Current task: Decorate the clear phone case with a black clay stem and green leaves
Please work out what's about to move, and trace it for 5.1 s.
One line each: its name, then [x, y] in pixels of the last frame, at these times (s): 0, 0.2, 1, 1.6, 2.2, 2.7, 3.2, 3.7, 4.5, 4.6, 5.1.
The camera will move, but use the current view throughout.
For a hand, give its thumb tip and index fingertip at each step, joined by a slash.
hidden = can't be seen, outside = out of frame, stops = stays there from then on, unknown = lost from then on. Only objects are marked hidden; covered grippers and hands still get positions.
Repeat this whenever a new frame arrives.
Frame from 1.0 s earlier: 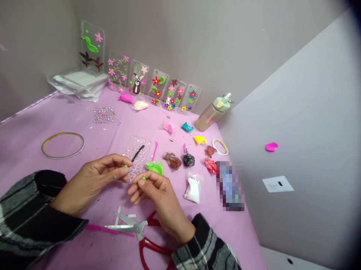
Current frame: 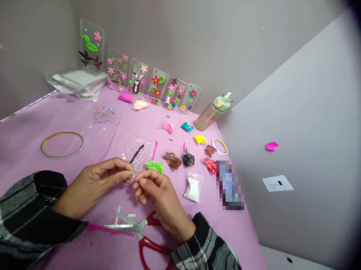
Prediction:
small green clay leaf: [132, 173] [133, 176] [134, 177] [135, 180] [135, 180] [135, 181] [136, 179] stops
left hand: [132, 173]/[131, 176] [132, 173]/[130, 180] [136, 176]/[136, 179] [136, 178]/[139, 181] [136, 178]/[139, 182] [135, 177]/[138, 182] [136, 176]/[137, 178] [138, 175]/[135, 180] [138, 173]/[132, 180] [138, 174]/[131, 181] [137, 181]/[140, 174]
right hand: [137, 176]/[135, 183] [138, 174]/[137, 188] [134, 177]/[133, 185] [132, 178]/[135, 185] stops

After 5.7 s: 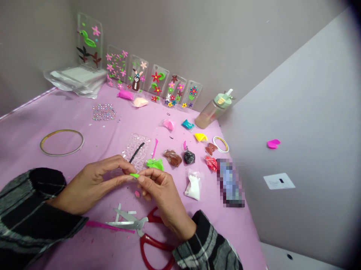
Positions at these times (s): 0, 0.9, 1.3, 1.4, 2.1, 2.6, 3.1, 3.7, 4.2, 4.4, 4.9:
right hand: [132, 175]/[137, 181] [132, 176]/[136, 182] [131, 177]/[136, 183] [131, 176]/[136, 184] [129, 177]/[137, 183] [127, 178]/[136, 183] [127, 179]/[135, 185] [129, 177]/[134, 185] [130, 176]/[135, 186] [135, 172]/[135, 184] [127, 180]/[135, 179]

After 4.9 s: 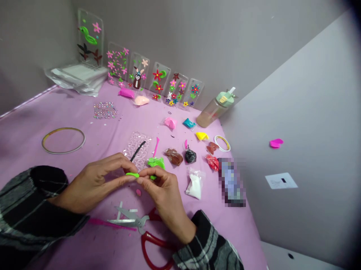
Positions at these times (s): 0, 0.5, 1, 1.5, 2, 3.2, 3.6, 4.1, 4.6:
small green clay leaf: [133, 175] [134, 175] [134, 175] [134, 174] [136, 174] [127, 157] [132, 150] [135, 149] [135, 151]
left hand: [136, 175]/[138, 177] [136, 175]/[138, 177] [136, 176]/[139, 175] [135, 173]/[136, 165] [137, 172]/[136, 165] [128, 159]/[130, 159] [136, 149]/[135, 151] [135, 146]/[137, 151] [133, 146]/[134, 151]
right hand: [128, 178]/[136, 177] [129, 177]/[137, 179] [134, 175]/[138, 182] [131, 175]/[137, 182] [131, 174]/[137, 182] [140, 168]/[136, 177] [142, 164]/[136, 178] [144, 162]/[136, 182] [143, 168]/[134, 182]

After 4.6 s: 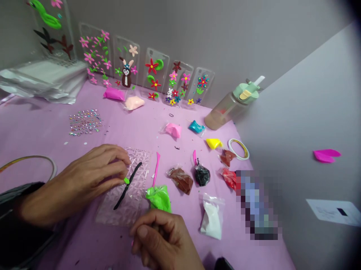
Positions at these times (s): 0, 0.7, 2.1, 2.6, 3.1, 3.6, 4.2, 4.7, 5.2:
small green clay leaf: [126, 181] [127, 179] hidden hidden hidden [127, 180] [126, 183] [124, 186] [121, 187]
right hand: [134, 223]/[125, 234] [135, 223]/[126, 237] [136, 223]/[128, 238] [136, 222]/[127, 238] [135, 223]/[126, 238] [134, 225]/[126, 238] [127, 235]/[121, 222] [148, 210]/[129, 189] [144, 197]/[130, 191]

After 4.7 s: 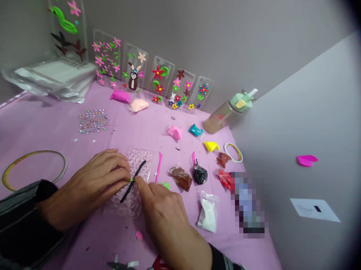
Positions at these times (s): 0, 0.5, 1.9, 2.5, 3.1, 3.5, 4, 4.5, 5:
small green clay leaf: [131, 181] [129, 182] [132, 175] [121, 180] [102, 189] hidden hidden hidden [107, 220]
small green clay lump: hidden hidden hidden hidden [142, 207] [131, 234] [125, 237] [133, 228] [133, 230]
left hand: [128, 178]/[132, 184] [123, 180]/[126, 186] [131, 169]/[134, 172] [129, 167]/[127, 169] [112, 177]/[104, 192] [102, 227]/[115, 213] [111, 221]/[111, 224] [104, 223]/[117, 204] [117, 226]/[116, 218]
right hand: [151, 205]/[134, 185] [147, 193]/[134, 187] [135, 199]/[127, 199] [139, 193]/[132, 179] [137, 226]/[129, 197] [119, 249]/[118, 224] [109, 251]/[119, 227] [125, 232]/[124, 221] [108, 246]/[131, 223]

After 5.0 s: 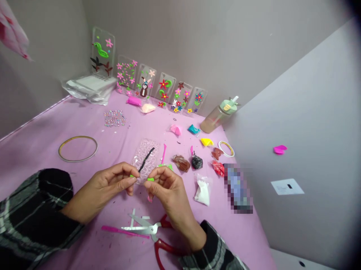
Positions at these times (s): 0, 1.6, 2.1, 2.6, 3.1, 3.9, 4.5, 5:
small green clay leaf: [132, 176] [137, 183] [138, 183] [137, 181] [136, 179] [139, 184] stops
small green clay lump: [151, 180] hidden hidden hidden [118, 183] [114, 182] hidden hidden
left hand: [141, 177]/[136, 180] [142, 182]/[141, 185] [142, 187]/[142, 183] unknown

